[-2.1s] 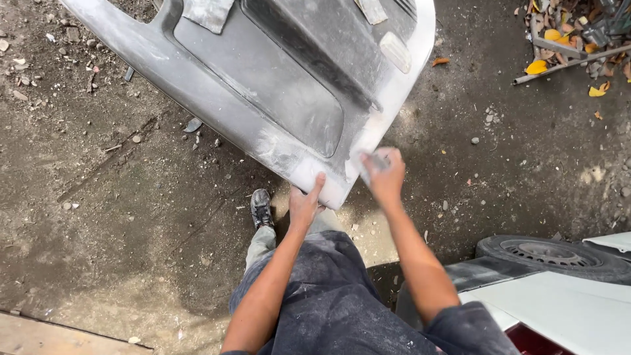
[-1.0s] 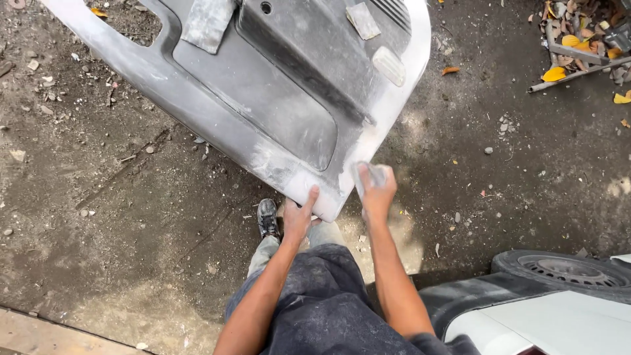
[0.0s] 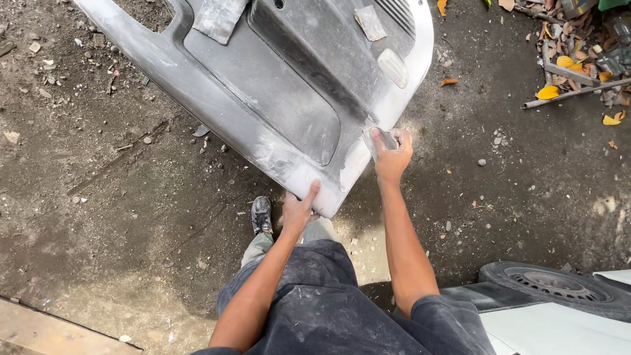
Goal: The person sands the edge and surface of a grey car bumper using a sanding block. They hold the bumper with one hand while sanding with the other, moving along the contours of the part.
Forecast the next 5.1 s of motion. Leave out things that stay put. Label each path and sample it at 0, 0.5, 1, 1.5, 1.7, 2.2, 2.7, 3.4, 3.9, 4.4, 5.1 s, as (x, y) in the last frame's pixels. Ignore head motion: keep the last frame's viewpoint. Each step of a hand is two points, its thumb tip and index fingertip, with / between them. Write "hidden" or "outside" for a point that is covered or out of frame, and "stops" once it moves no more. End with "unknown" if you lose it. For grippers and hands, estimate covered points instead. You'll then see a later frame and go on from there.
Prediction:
square grey sandpaper sheet: (381, 140) (371, 162) (369, 168) (395, 143) (367, 151) (356, 131) (357, 165) (343, 207) (343, 208) (347, 224) (373, 180)
left hand: (317, 184)/(302, 182) (316, 180)/(302, 180) (314, 183)/(305, 182) (313, 181)/(304, 182) (314, 181)/(308, 182) (314, 181)/(305, 180) (311, 184)/(302, 183) (336, 205)/(337, 192) (331, 202)/(334, 202) (342, 220)/(346, 213) (341, 120)/(315, 86)
right hand: (374, 130)/(385, 137) (363, 150)/(375, 162) (364, 151)/(375, 159) (392, 143)/(399, 129) (370, 159)/(359, 143) (351, 159)/(352, 134) (356, 185)/(356, 163) (370, 200)/(363, 191) (353, 217)/(354, 210) (351, 224)/(358, 200) (368, 166)/(376, 168)

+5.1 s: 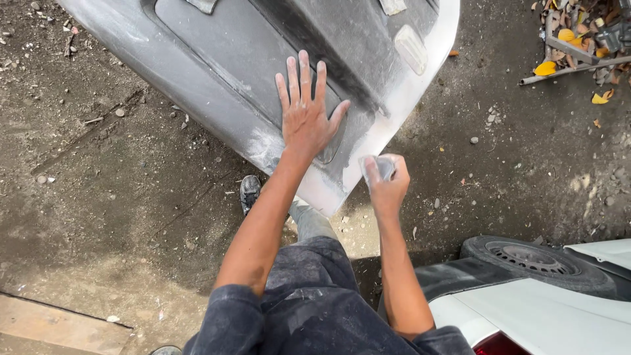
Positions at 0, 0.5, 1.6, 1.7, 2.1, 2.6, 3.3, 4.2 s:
square grey sandpaper sheet: (377, 169) (378, 167) (384, 158) (356, 191) (362, 161) (376, 167) (359, 184) (366, 167)
left hand: (347, 103)/(319, 61) (346, 103)/(319, 69) (315, 184)/(272, 171) (316, 180)/(285, 168) (319, 174)/(283, 168) (320, 174)/(283, 166) (317, 175)/(282, 168) (323, 173)/(279, 166)
right hand: (373, 153)/(380, 156) (374, 150)/(382, 154) (367, 150)/(381, 157) (350, 174)/(363, 179) (351, 163)/(365, 166) (359, 165)/(371, 163) (352, 168)/(365, 166) (351, 165)/(368, 166)

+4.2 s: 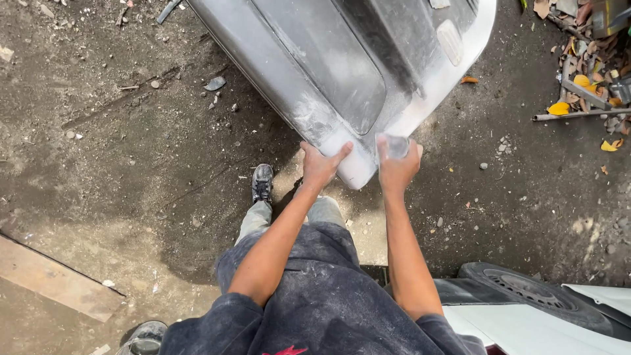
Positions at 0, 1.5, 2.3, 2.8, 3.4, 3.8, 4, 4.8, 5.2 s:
square grey sandpaper sheet: (392, 147) (395, 168) (402, 146) (391, 172) (391, 167) (400, 158) (389, 174) (413, 124) (388, 148)
right hand: (378, 143)/(394, 147) (378, 161)/(387, 166) (387, 145)/(395, 149) (385, 152)/(389, 156) (385, 152)/(386, 155) (389, 146)/(392, 147) (383, 157)/(384, 162) (403, 113)/(409, 117) (375, 140)/(392, 137)

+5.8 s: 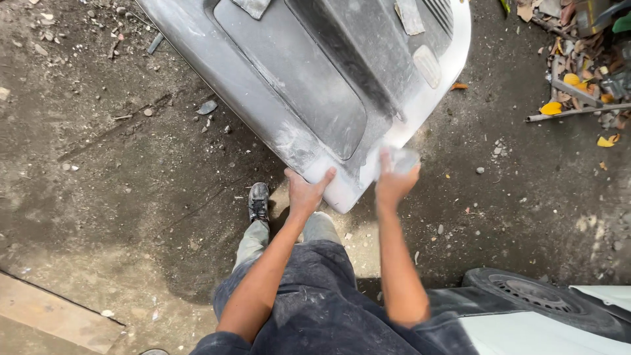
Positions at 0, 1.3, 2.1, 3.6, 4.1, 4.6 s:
square grey sandpaper sheet: (398, 161) (375, 185) (400, 134) (358, 142) (309, 89) (287, 85)
small folded sandpaper with yellowish backing: (409, 17) (409, 17) (409, 17) (409, 17) (426, 43) (427, 153)
left hand: (334, 171)/(300, 166) (332, 172)/(298, 166) (331, 170)/(295, 166) (343, 135)/(342, 128) (292, 87)/(289, 72) (319, 175)/(308, 178)
right hand: (386, 147)/(402, 153) (363, 167)/(375, 172) (385, 129)/(398, 132) (372, 135)/(375, 127) (427, 57)/(438, 59) (422, 159)/(420, 154)

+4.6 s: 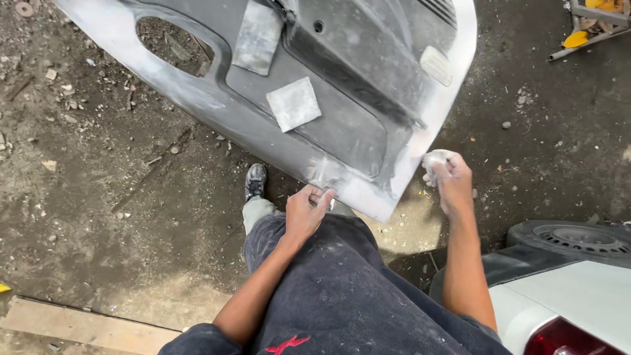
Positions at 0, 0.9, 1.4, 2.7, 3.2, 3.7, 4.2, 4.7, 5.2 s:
small folded sandpaper with yellowish backing: (436, 166) (401, 215) (422, 189) (437, 200) (400, 260) (396, 257) (369, 259) (381, 271) (381, 266)
left hand: (333, 193)/(323, 197) (370, 208)/(343, 204) (372, 213)/(344, 205) (359, 211)/(341, 210) (381, 221)/(381, 203) (380, 229)/(373, 219) (367, 240)/(364, 230) (373, 249)/(375, 239) (367, 244)/(365, 232)
right hand: (431, 159)/(429, 153) (396, 184)/(407, 196) (414, 160)/(424, 172) (434, 182)/(433, 163) (387, 247)/(389, 232) (387, 236)/(389, 224) (370, 251)/(375, 248) (386, 247)/(383, 230) (379, 247)/(379, 241)

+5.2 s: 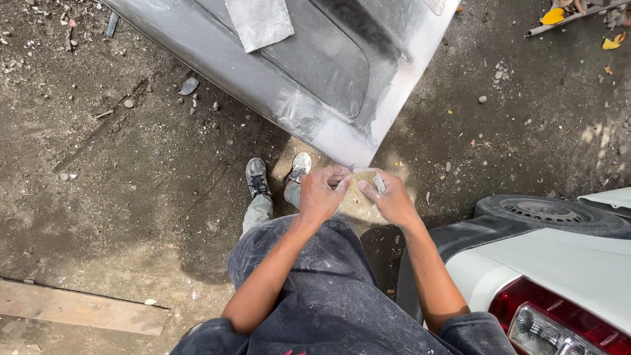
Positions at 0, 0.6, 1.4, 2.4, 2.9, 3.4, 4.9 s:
small folded sandpaper with yellowish backing: (366, 185) (395, 126) (386, 138) (389, 140) (387, 140) (393, 131) (389, 140)
left hand: (347, 181)/(344, 170) (347, 146)/(323, 142) (342, 140)/(318, 140) (345, 142)/(318, 144) (344, 142)/(317, 144) (346, 143)/(318, 146) (338, 144)/(312, 145)
right hand: (360, 184)/(359, 179) (379, 128)/(386, 131) (372, 130)/(381, 133) (374, 131)/(384, 135) (373, 133)/(382, 137) (375, 130)/(383, 134) (383, 120)/(390, 127)

